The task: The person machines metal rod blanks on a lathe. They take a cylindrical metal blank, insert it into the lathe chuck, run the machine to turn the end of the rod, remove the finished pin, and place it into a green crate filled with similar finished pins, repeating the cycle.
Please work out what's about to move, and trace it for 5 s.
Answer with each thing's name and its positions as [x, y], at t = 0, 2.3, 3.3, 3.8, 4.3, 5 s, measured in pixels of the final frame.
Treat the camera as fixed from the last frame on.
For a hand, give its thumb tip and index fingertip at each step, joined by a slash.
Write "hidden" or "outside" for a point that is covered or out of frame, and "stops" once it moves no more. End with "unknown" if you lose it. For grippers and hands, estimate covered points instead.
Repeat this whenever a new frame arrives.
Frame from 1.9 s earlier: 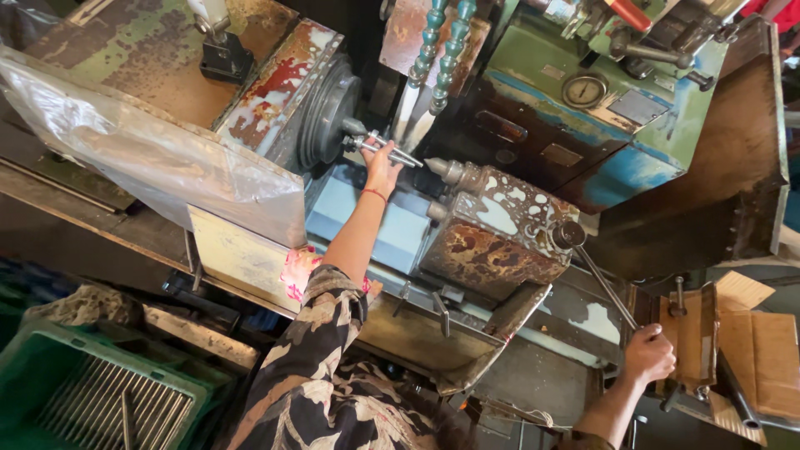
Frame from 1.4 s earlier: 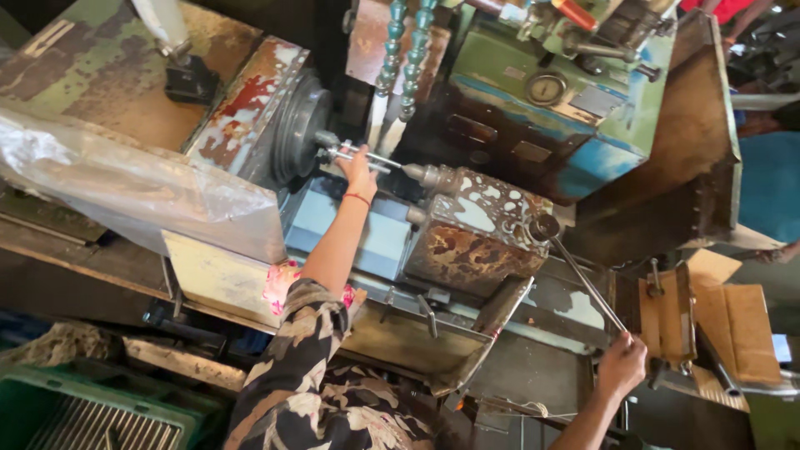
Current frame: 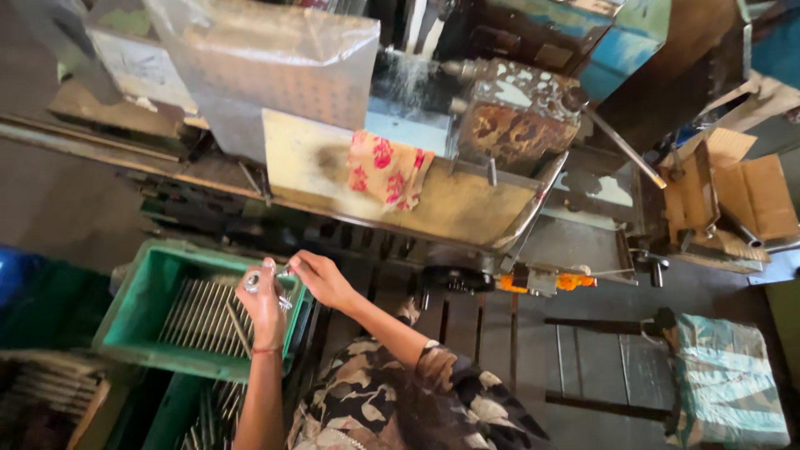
steel rod: hidden hidden [182, 430] [301, 342] [327, 367] [318, 383]
ring-shaped steel drive dog: [262, 279] [365, 322] [350, 332] [319, 323] [340, 354] [347, 337]
left hand: [267, 263]/[270, 285] [216, 412]/[219, 417] [163, 443]/[166, 422] [309, 339]/[309, 313] [338, 375]/[331, 351] [352, 337]/[346, 339]
right hand: [294, 261]/[293, 274] [383, 327]/[382, 320] [366, 338]/[366, 329] [340, 330]/[336, 320] [360, 337]/[351, 351] [369, 348]/[376, 345]

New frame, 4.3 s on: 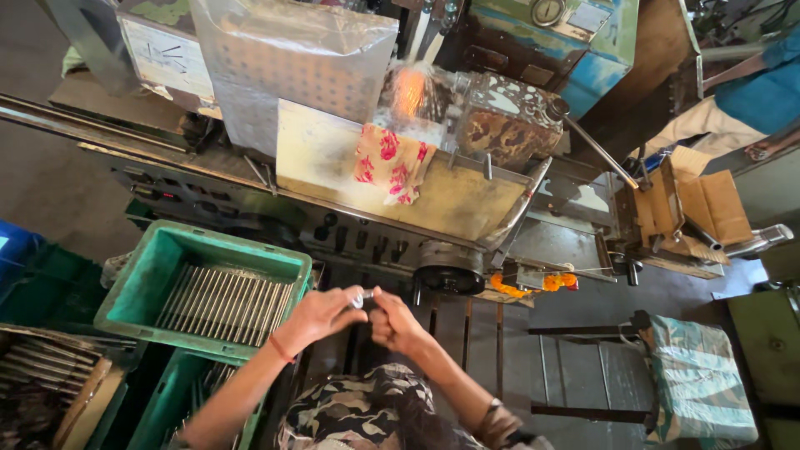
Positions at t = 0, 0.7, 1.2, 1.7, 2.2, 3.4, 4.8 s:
tailstock lever with black hub: [599, 150] [599, 150] [599, 150] [599, 150] [599, 150] [599, 150] [609, 76]
steel rod: [354, 304] [345, 313] [365, 277] [381, 289] [373, 310] [427, 130] [444, 61]
ring-shaped steel drive dog: [364, 296] [373, 277] [376, 273] [391, 289] [394, 278] [464, 74] [453, 15]
left hand: [363, 311]/[358, 289] [378, 274]/[372, 277] [392, 274]/[381, 270] [405, 289]/[394, 283] [404, 272]/[394, 274] [474, 86]/[470, 87] [461, 4]/outside
right hand: [380, 285]/[372, 298] [392, 287]/[399, 284] [397, 287]/[401, 275] [412, 308]/[411, 299] [417, 300]/[416, 313] [526, 128]/[531, 129] [641, 99]/[637, 122]

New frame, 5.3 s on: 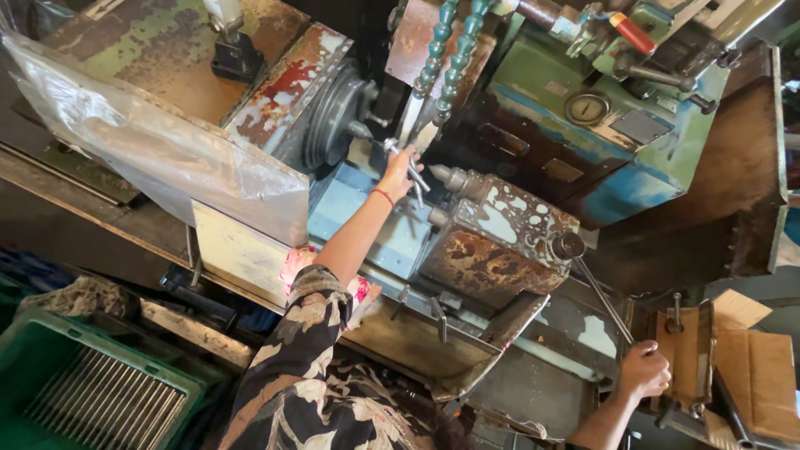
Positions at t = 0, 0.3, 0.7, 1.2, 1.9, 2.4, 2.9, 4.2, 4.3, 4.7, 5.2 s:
tailstock lever with black hub: [602, 297] [605, 298] [605, 296] [600, 304] [603, 334] stops
steel rod: [414, 172] [423, 158] [392, 157] [388, 154] [292, 286] [80, 444] outside outside outside outside outside
steel rod: [414, 185] [428, 157] [400, 154] [401, 152] [389, 165] [389, 165] hidden hidden hidden hidden hidden
ring-shaped steel drive dog: [394, 149] [403, 133] [374, 137] [372, 137] [321, 181] hidden hidden hidden hidden hidden hidden
ring-shaped steel drive dog: [389, 145] [394, 133] [364, 143] [361, 142] [294, 255] [78, 406] outside outside outside outside outside
small metal wrench: [440, 320] [440, 320] [440, 320] [440, 320] [440, 320] [429, 324] outside outside outside outside outside
left hand: [420, 134]/[415, 136] [427, 131]/[414, 124] [399, 131]/[381, 126] [391, 127]/[375, 124] [307, 263]/[304, 280] [60, 421]/[81, 444] outside outside outside outside outside
right hand: [658, 336]/[646, 352] [659, 331]/[642, 352] [658, 331]/[640, 350] [634, 342]/[635, 349] [484, 444]/outside [393, 355]/[413, 362] outside outside outside outside outside

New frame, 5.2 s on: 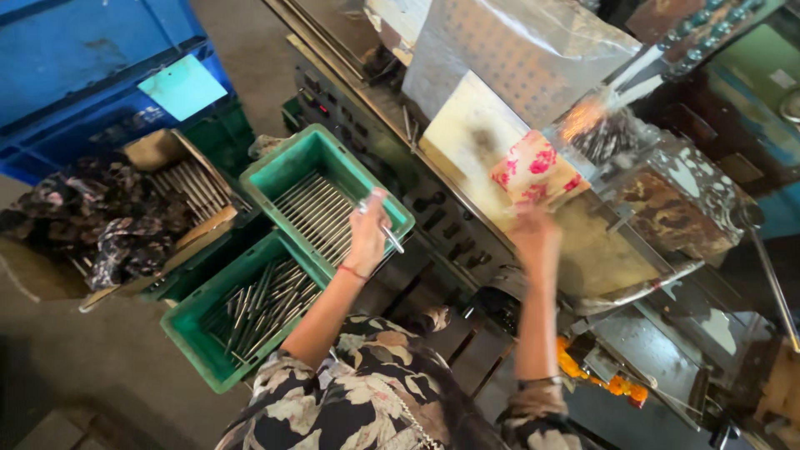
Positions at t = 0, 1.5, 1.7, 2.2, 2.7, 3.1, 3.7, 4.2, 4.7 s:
steel rod: [382, 228] [361, 232] [367, 217] hidden hidden hidden hidden hidden hidden
steel rod: hidden hidden hidden hidden [217, 282] [317, 250] [383, 255] [373, 275] [411, 263]
ring-shaped steel drive dog: [364, 207] [361, 201] [403, 165] [446, 229] [432, 242] [399, 237] [402, 251] [408, 248] [427, 264]
left hand: [377, 195]/[382, 205] [372, 195]/[371, 206] [387, 204]/[371, 202] [269, 239]/[268, 243] [230, 275]/[227, 275] [331, 255]/[327, 254] [401, 259]/[401, 241] [418, 252]/[411, 250] [440, 269]/[432, 261]
right hand: [521, 220]/[516, 214] [383, 201]/[382, 198] [425, 183]/[424, 181] [460, 236]/[463, 237] [446, 251]/[448, 247] [417, 246]/[418, 240] [428, 260]/[418, 257] [429, 264]/[434, 263] [438, 283]/[446, 275]

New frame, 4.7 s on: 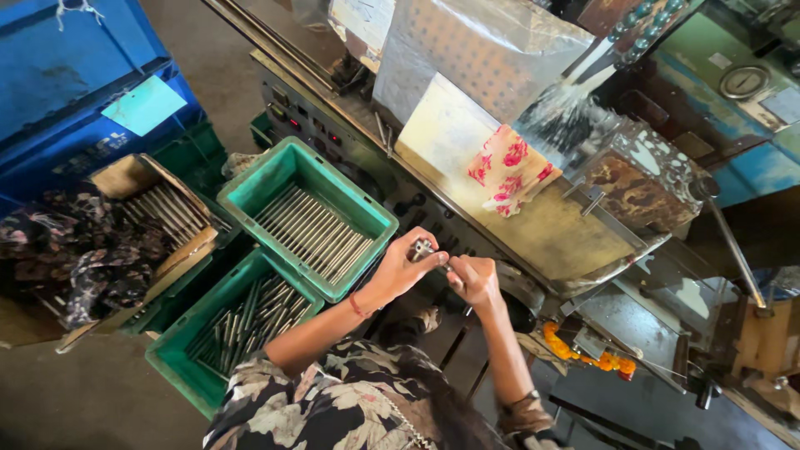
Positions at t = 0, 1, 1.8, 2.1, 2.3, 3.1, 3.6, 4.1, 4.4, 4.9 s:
tailstock lever with black hub: [736, 250] [736, 250] [736, 250] [736, 250] [736, 250] [733, 219] [733, 222] [729, 226] [733, 243] [733, 243]
steel rod: hidden hidden hidden [564, 91] [564, 91] [564, 91] [554, 97] [557, 89] [559, 81] [508, 125]
steel rod: [416, 254] [431, 256] [451, 277] [459, 264] [503, 241] [569, 108] [567, 92] [575, 85] stops
ring-shaped steel drive dog: hidden hidden hidden hidden hidden [613, 37] [607, 40] [609, 33] [623, 27] [592, 71]
ring-shaped steel drive dog: [431, 254] [472, 238] [481, 255] [495, 244] [534, 231] [559, 90] [549, 77] [551, 74] stops
left hand: [446, 257]/[437, 250] [504, 210]/[494, 216] [522, 227]/[513, 226] [550, 208]/[539, 210] [607, 183]/[596, 185] [640, 42]/[629, 39] [629, 43]/[609, 40] [635, 35]/[611, 28] [642, 19]/[626, 17] [590, 84]/[583, 94]
right hand: [444, 272]/[451, 264] [497, 242]/[507, 259] [518, 263]/[524, 272] [537, 241]/[543, 260] [582, 220]/[585, 232] [794, 213]/[779, 239] outside/[788, 234] [788, 213]/[776, 234] [753, 269]/[733, 276] [629, 286]/[615, 287]

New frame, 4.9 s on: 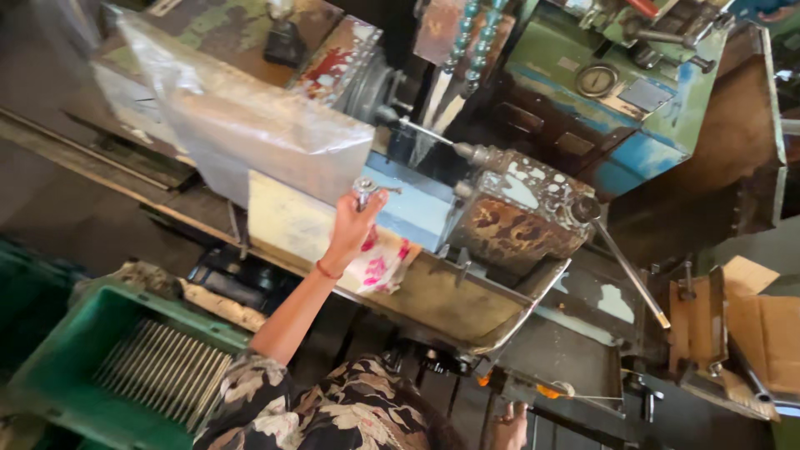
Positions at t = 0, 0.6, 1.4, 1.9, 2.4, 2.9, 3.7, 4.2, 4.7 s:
steel rod: [364, 200] [226, 324] [174, 381] [232, 368] hidden hidden hidden hidden hidden
ring-shaped steel drive dog: [372, 188] [172, 378] outside outside outside outside outside outside outside
left hand: [383, 195]/[379, 208] [194, 354]/[187, 372] outside [151, 443]/[147, 443] outside outside outside outside outside
right hand: [518, 383]/[505, 384] [267, 367]/[258, 374] outside [129, 446]/[129, 437] outside outside outside outside outside

